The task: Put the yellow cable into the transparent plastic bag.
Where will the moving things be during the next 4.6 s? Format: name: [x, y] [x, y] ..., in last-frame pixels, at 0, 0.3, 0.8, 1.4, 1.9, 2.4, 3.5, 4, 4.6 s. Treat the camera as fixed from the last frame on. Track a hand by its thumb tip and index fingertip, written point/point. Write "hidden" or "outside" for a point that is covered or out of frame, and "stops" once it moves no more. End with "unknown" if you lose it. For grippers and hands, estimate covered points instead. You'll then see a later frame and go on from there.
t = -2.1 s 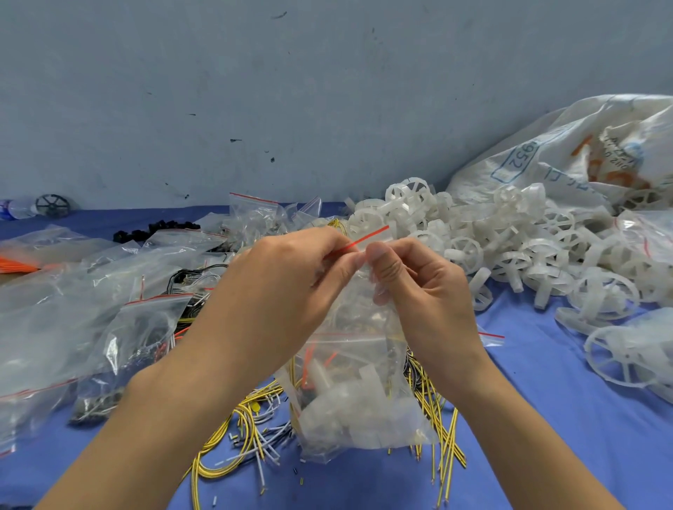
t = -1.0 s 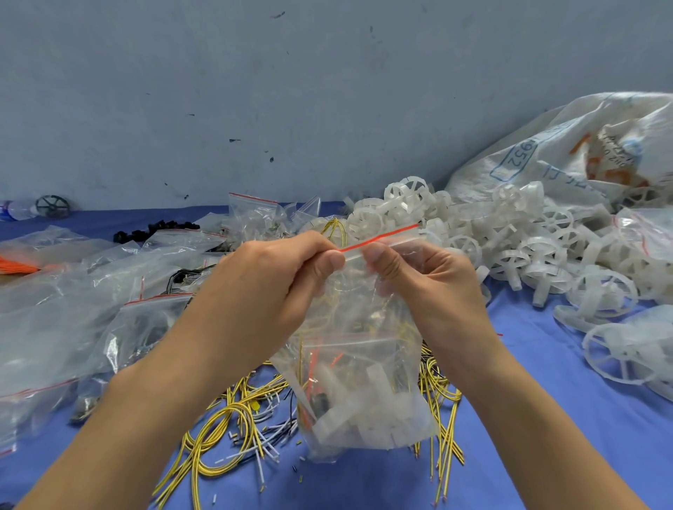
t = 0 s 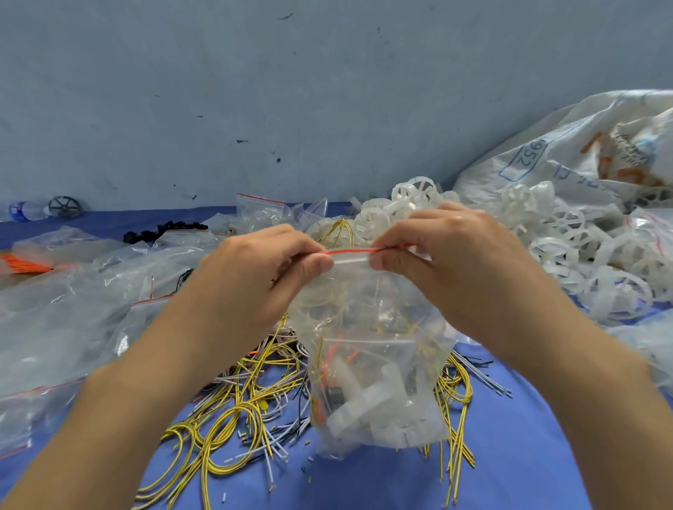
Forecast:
clear zip bag filled with white plastic parts: [376, 352] [373, 353] [372, 350] [369, 338] [372, 357] [367, 351] [349, 330] [394, 326] [424, 311]
left hand: [330, 253]/[327, 260] [328, 253]/[324, 257] [309, 243]/[311, 248] [293, 240]/[298, 243] [347, 241]/[341, 246] [319, 233]/[322, 238] [399, 214]/[392, 194] [421, 216]/[394, 223] [377, 226]/[345, 239]
right hand: [370, 251]/[367, 254] [355, 250]/[358, 252] [354, 252]/[358, 255] [445, 242]/[447, 243] [344, 242]/[337, 226] [361, 244]/[370, 260] [401, 216]/[396, 223] [427, 209]/[407, 220] [483, 191]/[467, 205]

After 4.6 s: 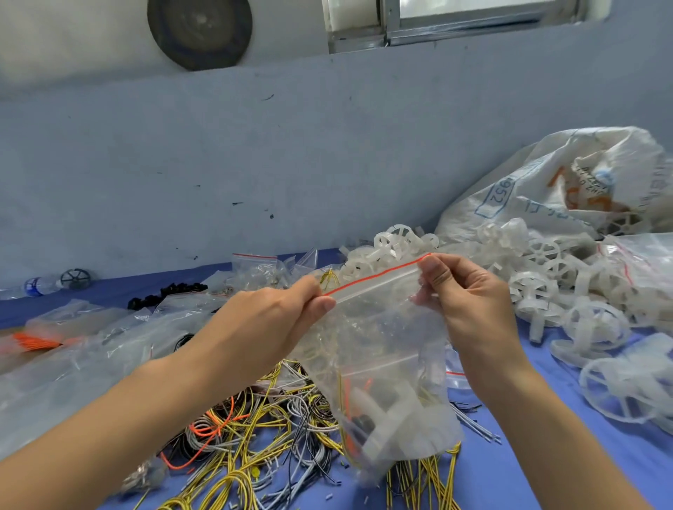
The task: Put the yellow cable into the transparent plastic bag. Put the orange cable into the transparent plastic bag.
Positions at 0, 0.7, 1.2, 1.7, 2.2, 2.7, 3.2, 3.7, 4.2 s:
clear zip bag filled with white plastic parts: [384, 370] [559, 315] outside hidden hidden hidden hidden hidden hidden
left hand: [331, 298]/[311, 307] [490, 234]/[468, 247] outside unknown
right hand: [425, 256]/[416, 267] [659, 206]/[641, 215] outside [623, 233]/[615, 241] [304, 244]/[295, 244] [154, 382]/[165, 362] [154, 393]/[164, 369] [142, 403]/[143, 376] [156, 407]/[156, 375]

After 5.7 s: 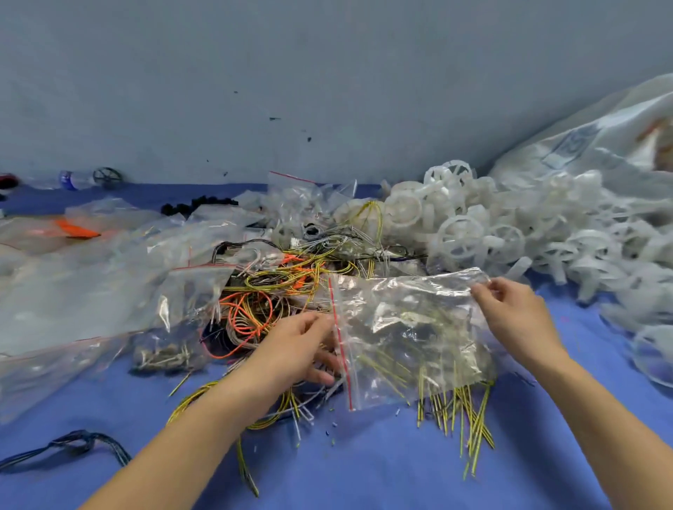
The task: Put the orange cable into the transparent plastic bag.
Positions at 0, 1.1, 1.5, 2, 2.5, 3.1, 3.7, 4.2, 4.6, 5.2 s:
transparent plastic bag with red zip strip: [412, 334] [448, 324] [450, 324] [453, 316] [458, 313] [458, 312] [461, 318] [458, 319] [457, 329] [455, 323]
left hand: [334, 317]/[345, 331] [354, 344]/[375, 332] [361, 344]/[383, 336] [390, 344]/[396, 339] [382, 345]/[389, 334] [387, 362]/[401, 339] [375, 333]/[390, 316] [330, 304]/[346, 298] [215, 295]/[229, 299] [290, 292]/[297, 275]
right hand: [478, 286]/[482, 308] [366, 341]/[368, 317] [389, 339]/[376, 344] [382, 313]/[392, 323] [429, 301]/[425, 298] [427, 286]/[436, 278] [404, 339]/[404, 300] [414, 317]/[402, 328] [403, 326]/[393, 306] [390, 317]/[388, 295]

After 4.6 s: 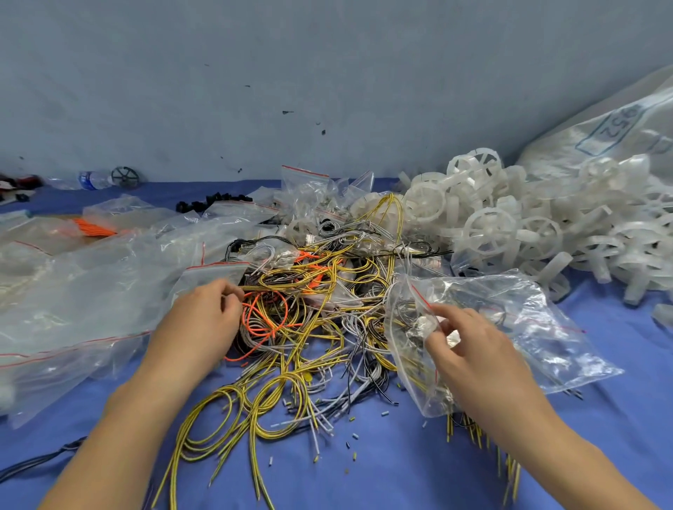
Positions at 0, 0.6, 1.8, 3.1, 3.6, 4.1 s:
coiled orange cable: [309, 270] [309, 270] [309, 270] [327, 287] [331, 260] [393, 323]
left hand: [229, 295]/[244, 298] [307, 291]/[314, 274] [324, 273]/[314, 273] [323, 313]/[312, 304] [305, 250]/[322, 254] [367, 311]/[383, 310]
right hand: [430, 329]/[419, 307] [417, 320]/[413, 295] [422, 312]/[419, 287] [425, 317]/[422, 290] [421, 315]/[420, 287] [427, 310]/[419, 290]

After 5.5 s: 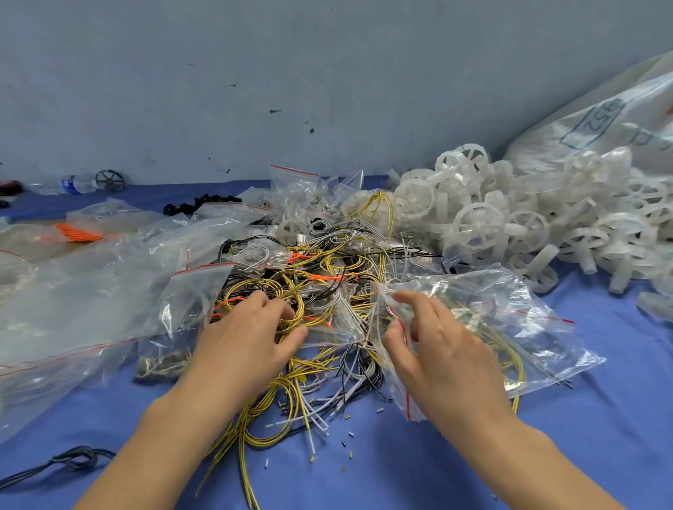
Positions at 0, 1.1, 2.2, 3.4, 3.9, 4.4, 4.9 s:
coiled yellow cable: [268, 303] [325, 267] [294, 265] [311, 282] [348, 293] [365, 301] [354, 285]
left hand: [306, 324]/[296, 318] [289, 245]/[312, 233] [253, 232]/[264, 222] [281, 253]/[286, 267] [319, 266]/[335, 275] [342, 293]/[347, 320] [322, 281]/[339, 295]
right hand: [390, 323]/[388, 297] [332, 297]/[315, 268] [334, 316]/[314, 308] [354, 314]/[341, 331] [317, 334]/[303, 357] [334, 327]/[332, 349] [339, 310]/[326, 293]

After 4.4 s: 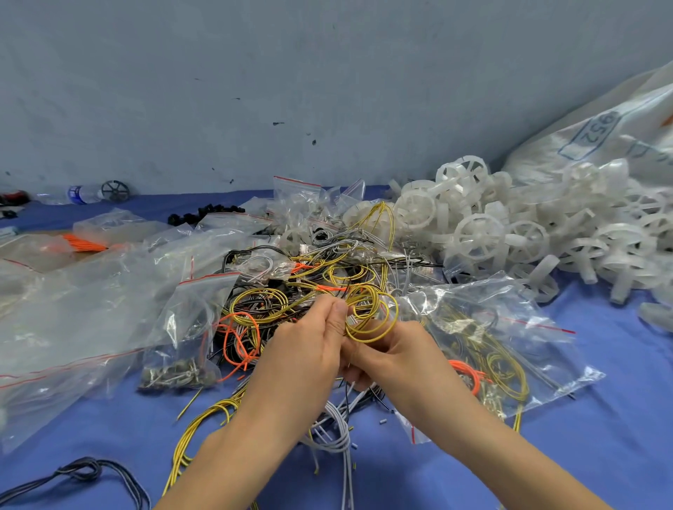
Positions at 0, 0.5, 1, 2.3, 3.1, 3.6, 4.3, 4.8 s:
transparent plastic bag with red zip strip: [489, 349] [489, 349] [489, 349] [489, 349] [489, 349] [483, 346] [507, 340] [516, 344]
coiled yellow cable: [368, 312] [358, 296] [364, 311] [381, 299] [358, 326] [387, 357] hidden hidden
left hand: [345, 304]/[350, 330] [325, 293]/[342, 306] [331, 299]/[336, 317] [346, 301]/[361, 322] [333, 332]/[352, 351] [373, 359]/[349, 384] unknown
right hand: [337, 338]/[335, 359] [343, 321]/[329, 305] [369, 284]/[354, 315] [402, 275]/[390, 277] [372, 301]/[363, 324] [403, 336]/[400, 330] [388, 337]/[394, 331] [410, 313]/[412, 316]

